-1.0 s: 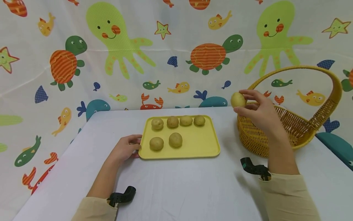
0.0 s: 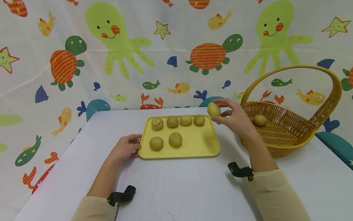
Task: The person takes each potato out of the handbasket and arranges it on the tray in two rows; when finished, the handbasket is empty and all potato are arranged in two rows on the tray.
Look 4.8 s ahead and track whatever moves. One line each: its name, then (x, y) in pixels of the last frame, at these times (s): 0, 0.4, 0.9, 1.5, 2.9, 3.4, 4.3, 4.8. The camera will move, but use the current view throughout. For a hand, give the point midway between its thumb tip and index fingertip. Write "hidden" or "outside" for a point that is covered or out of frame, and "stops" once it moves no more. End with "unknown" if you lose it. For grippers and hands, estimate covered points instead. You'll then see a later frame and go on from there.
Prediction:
oval yellow potato: (214, 110) (207, 116) (197, 125) (193, 135) (189, 139) stops
right hand: (210, 110) (203, 116) (193, 125) (188, 135) (185, 138) (190, 129) (202, 115) (207, 110)

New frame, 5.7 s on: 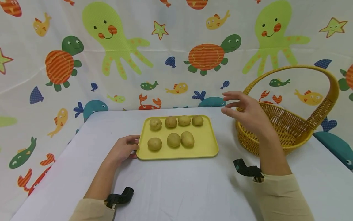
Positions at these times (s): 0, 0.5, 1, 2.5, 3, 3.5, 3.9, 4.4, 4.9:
right hand: (221, 101) (231, 99) (241, 100) (252, 110) (255, 109) (256, 112) (256, 113) (255, 116) (253, 122)

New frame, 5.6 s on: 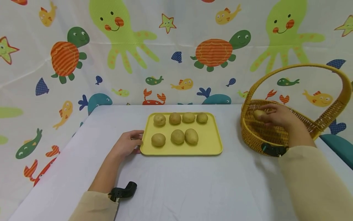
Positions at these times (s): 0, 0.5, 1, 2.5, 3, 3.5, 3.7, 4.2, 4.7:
small yellow potato: (260, 115) (260, 109) (261, 107) (259, 112) (258, 108) (250, 105) (246, 105) (234, 109) (225, 116)
right hand: (257, 113) (257, 106) (258, 104) (257, 111) (256, 106) (250, 104) (245, 105) (232, 108) (221, 116)

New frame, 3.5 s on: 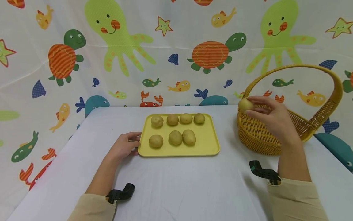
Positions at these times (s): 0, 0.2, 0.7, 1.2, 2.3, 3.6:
small yellow potato: (246, 106) (242, 106) (230, 110) (221, 116) (210, 130) hidden
right hand: (245, 104) (241, 105) (228, 109) (218, 116) (207, 130) unknown

